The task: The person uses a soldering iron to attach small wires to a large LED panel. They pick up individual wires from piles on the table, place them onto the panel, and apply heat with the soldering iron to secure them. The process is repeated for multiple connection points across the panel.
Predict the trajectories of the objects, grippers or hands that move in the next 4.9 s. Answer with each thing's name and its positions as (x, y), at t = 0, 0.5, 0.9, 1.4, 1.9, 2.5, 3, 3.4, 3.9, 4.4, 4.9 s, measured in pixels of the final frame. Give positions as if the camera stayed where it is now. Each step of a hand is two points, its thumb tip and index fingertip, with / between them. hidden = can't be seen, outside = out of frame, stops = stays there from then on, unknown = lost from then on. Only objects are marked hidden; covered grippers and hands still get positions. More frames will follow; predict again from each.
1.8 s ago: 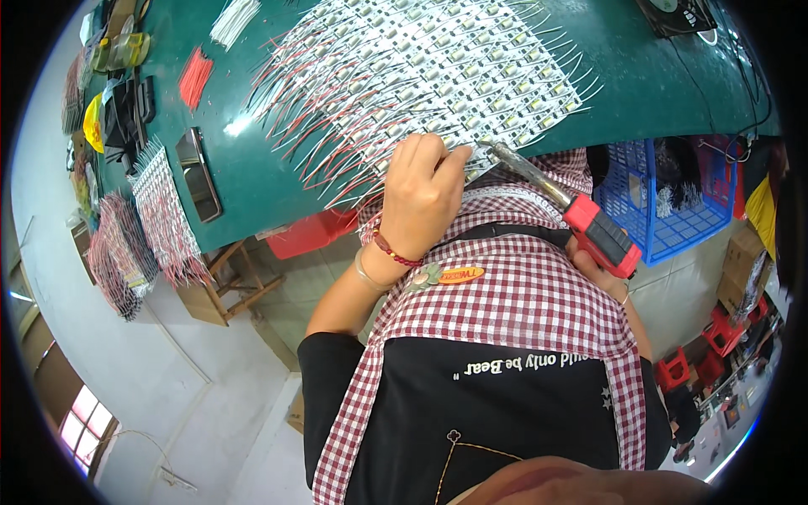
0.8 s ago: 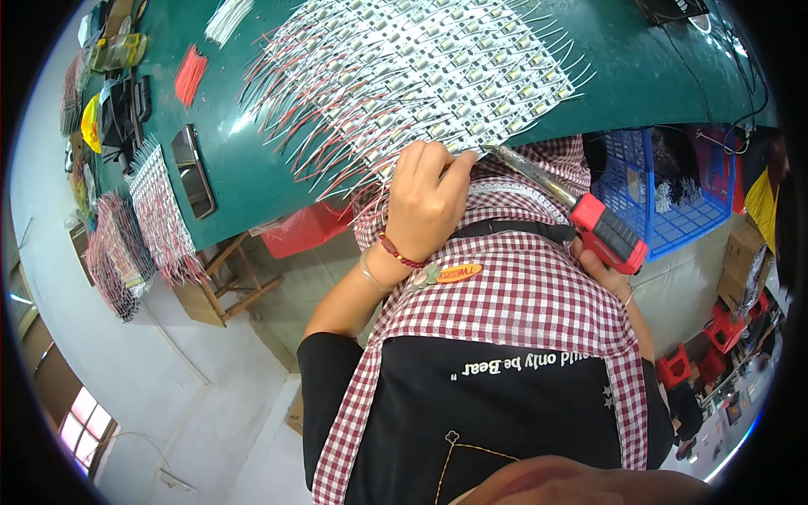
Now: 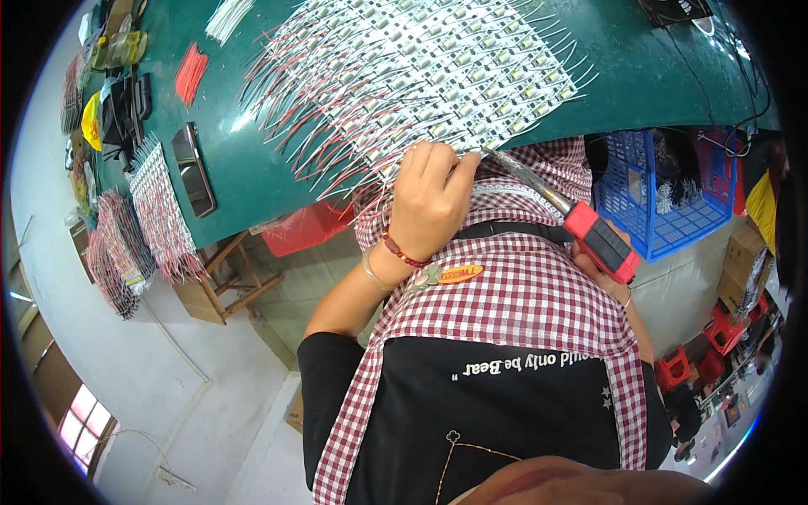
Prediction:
red soldering gun: (591, 232) (607, 225) (629, 192) (602, 192) (585, 194) (592, 201) (622, 176) (636, 152) (662, 114) (670, 85) (663, 80)
small bunch of white wires: (480, 154) (477, 155) (370, 152) (434, 120) (446, 118) (449, 118) hidden hidden hidden hidden hidden
left hand: (457, 168)/(475, 157) (452, 170)/(470, 158) (365, 175)/(370, 161) (426, 131)/(426, 127) (425, 137)/(441, 122) (428, 140)/(445, 121) (398, 147)/(413, 133) (296, 104)/(288, 108) outside (249, 23)/(234, 31) (214, 77)/(206, 77)
right hand: (576, 258)/(578, 242) (581, 260)/(579, 245) (606, 229)/(594, 183) (582, 228)/(575, 230) (564, 232)/(561, 223) (565, 239)/(566, 222) (600, 213)/(590, 174) (620, 186)/(602, 149) (651, 144)/(630, 108) (660, 114)/(635, 82) (657, 108)/(628, 73)

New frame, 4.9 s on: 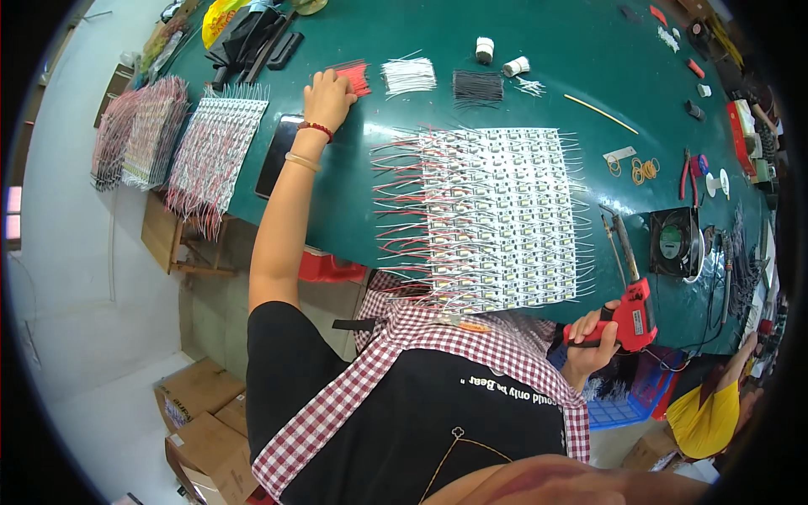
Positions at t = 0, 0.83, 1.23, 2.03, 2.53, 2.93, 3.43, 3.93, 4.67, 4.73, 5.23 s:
red soldering gun: (630, 311) (697, 366) (709, 374) (713, 330) (725, 356) (687, 239) (545, 148) (516, 148) (621, 188) (617, 188) (572, 192)
small bunch of red wires: hidden (340, 83) (326, 85) (343, 98) (376, 109) (486, 124) (499, 189) (481, 194) (473, 146) (473, 143) (486, 147)
left hand: (352, 97)/(346, 91) (349, 98)/(354, 87) (330, 86)/(336, 84) (339, 98)/(348, 97) (378, 107)/(382, 96) (480, 134)/(484, 132) (496, 192)/(503, 191) (476, 199)/(483, 194) (463, 146)/(472, 141) (461, 143)/(474, 140) (468, 147)/(486, 144)
right hand: (616, 325)/(612, 299) (681, 367)/(685, 343) (697, 377)/(699, 358) (704, 330)/(701, 321) (714, 362)/(717, 332) (673, 263)/(658, 232) (527, 172)/(527, 178) (488, 179)/(503, 174) (601, 212)/(591, 192) (599, 212)/(590, 195) (557, 214)/(556, 219)

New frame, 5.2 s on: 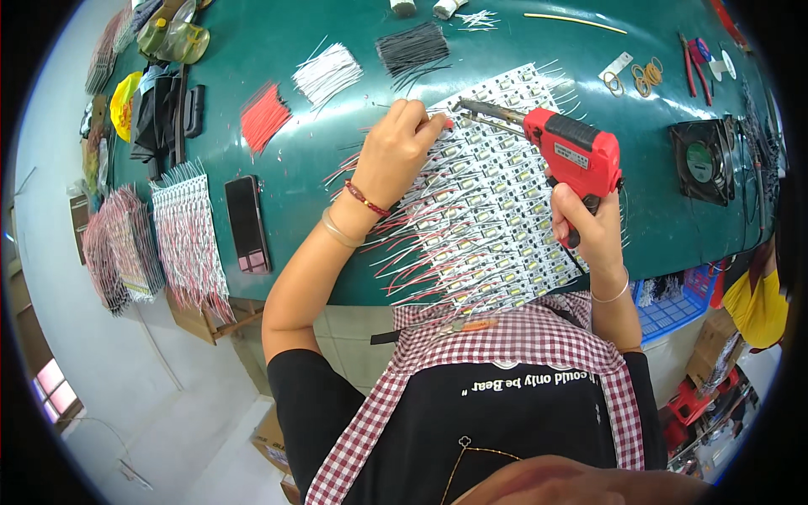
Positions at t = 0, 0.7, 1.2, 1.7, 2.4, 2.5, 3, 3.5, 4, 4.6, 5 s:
red soldering gun: (567, 150) (581, 153) (592, 151) (566, 156) (567, 160) (565, 157) (574, 158) (565, 160) (561, 163) (585, 167) (579, 183)
small bunch of red wires: (447, 124) (449, 123) (446, 127) (446, 120) (447, 120) (446, 120) (446, 122) (448, 122) (448, 122) (450, 122) (458, 138)
left hand: (427, 132)/(445, 121) (431, 133)/(446, 117) (434, 140)/(439, 128) (431, 131)/(443, 120) (435, 129)/(436, 119) (435, 129)/(436, 119) (434, 128)/(444, 118) (438, 129)/(442, 119) (435, 129)/(446, 117) (436, 124)/(445, 116) (443, 145)/(454, 137)
right hand: (557, 186)/(557, 187) (565, 187)/(564, 189) (578, 185)/(570, 179) (551, 189)/(553, 190) (548, 195)/(552, 190) (548, 196)/(552, 191) (558, 193)/(559, 195) (547, 195)/(550, 196) (544, 199)/(548, 198) (574, 201)/(567, 217) (566, 218)/(558, 205)

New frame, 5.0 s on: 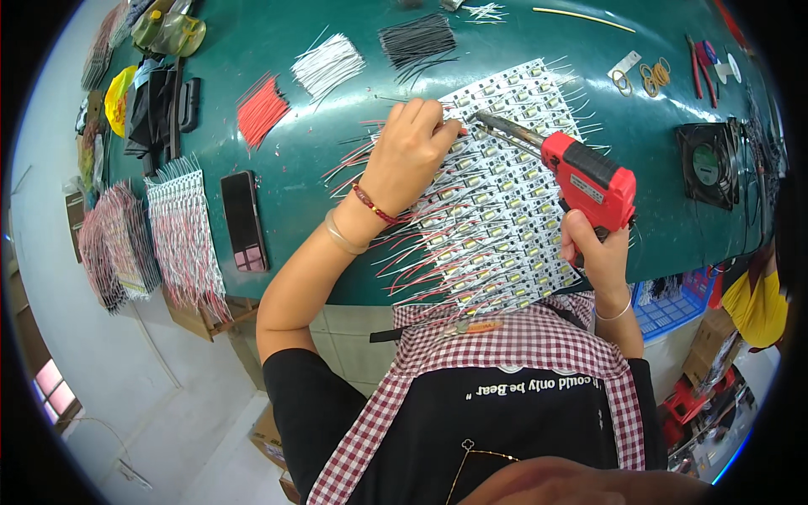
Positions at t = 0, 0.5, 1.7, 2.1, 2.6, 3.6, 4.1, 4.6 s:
red soldering gun: (583, 177) (575, 183) (612, 194) (589, 201) (593, 203) (583, 205) (615, 206) (611, 221)
small bunch of red wires: (461, 130) (463, 131) (468, 138) (470, 145) (472, 146) (473, 146) (476, 148) (478, 161)
left hand: (445, 137)/(456, 129) (448, 139)/(458, 128) (446, 145)/(462, 132) (458, 156)/(459, 147) (453, 154)/(468, 145) (455, 155)/(469, 143) (458, 155)/(469, 144) (460, 171)/(469, 161)
right hand: (570, 213)/(562, 200) (556, 220)/(561, 206) (593, 227)/(587, 235) (576, 235)/(568, 218) (582, 230)/(575, 257) (573, 234)/(570, 253) (595, 244)/(587, 221) (593, 255)/(584, 245)

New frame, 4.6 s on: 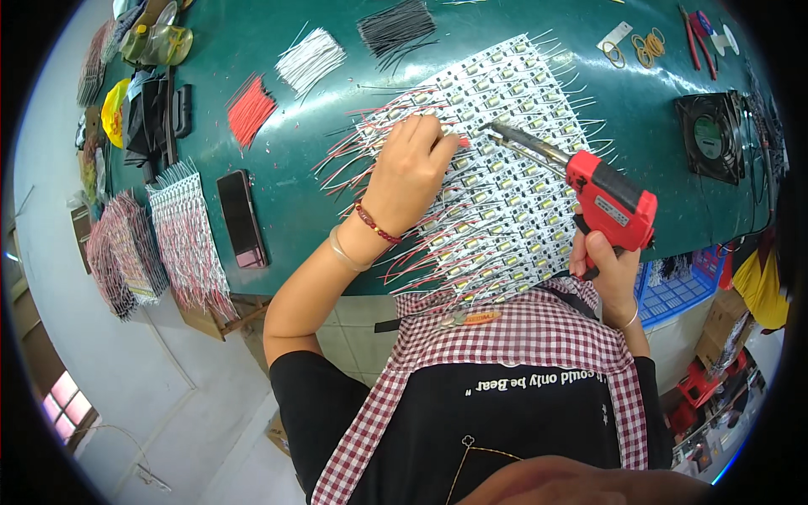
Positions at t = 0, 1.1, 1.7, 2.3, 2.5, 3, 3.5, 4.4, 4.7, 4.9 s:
red soldering gun: (605, 196) (584, 204) (584, 205) (610, 206) (616, 210) (594, 221) (586, 228) (579, 229) (599, 232) (598, 233)
small bunch of red wires: (462, 141) (466, 144) (467, 145) (462, 144) (468, 152) (474, 160) stops
left hand: (445, 153)/(453, 143) (448, 156)/(461, 142) (453, 154)/(458, 144) (440, 153)/(455, 142) (438, 166)/(463, 151) (460, 172)/(463, 161) (461, 171)/(466, 160) (458, 167)/(468, 157) stops
right hand: (588, 232)/(579, 221) (562, 245)/(567, 226) (572, 235)/(569, 252) (589, 241)/(583, 213) (593, 242)/(586, 251) (577, 251)/(570, 251) (561, 266)/(563, 253) (564, 259)/(562, 265) (573, 266)/(565, 264) (574, 266)/(567, 270)

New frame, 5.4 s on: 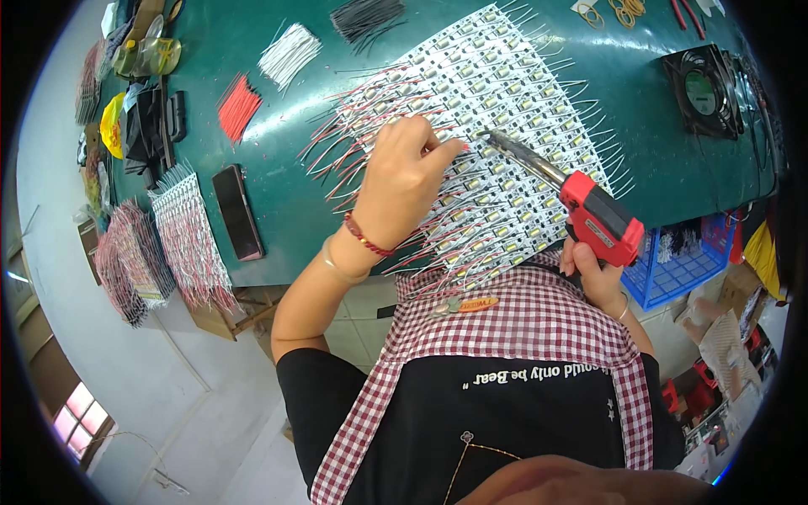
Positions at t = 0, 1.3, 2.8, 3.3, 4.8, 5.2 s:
red soldering gun: (595, 212) (583, 223) (591, 233) (583, 237) (598, 241) (589, 249)
small bunch of red wires: (463, 148) (468, 146) (476, 164) (476, 164) (479, 173) (484, 180)
left hand: (442, 159)/(457, 149) (452, 156)/(463, 148) (454, 177)/(472, 163) (463, 173)/(466, 163) (453, 181)/(471, 170) (464, 188)/(481, 178)
right hand: (575, 246)/(569, 217) (563, 252)/(560, 255) (569, 266)/(566, 256) (563, 263)/(559, 252) (575, 270)/(568, 270) (566, 277)/(564, 267)

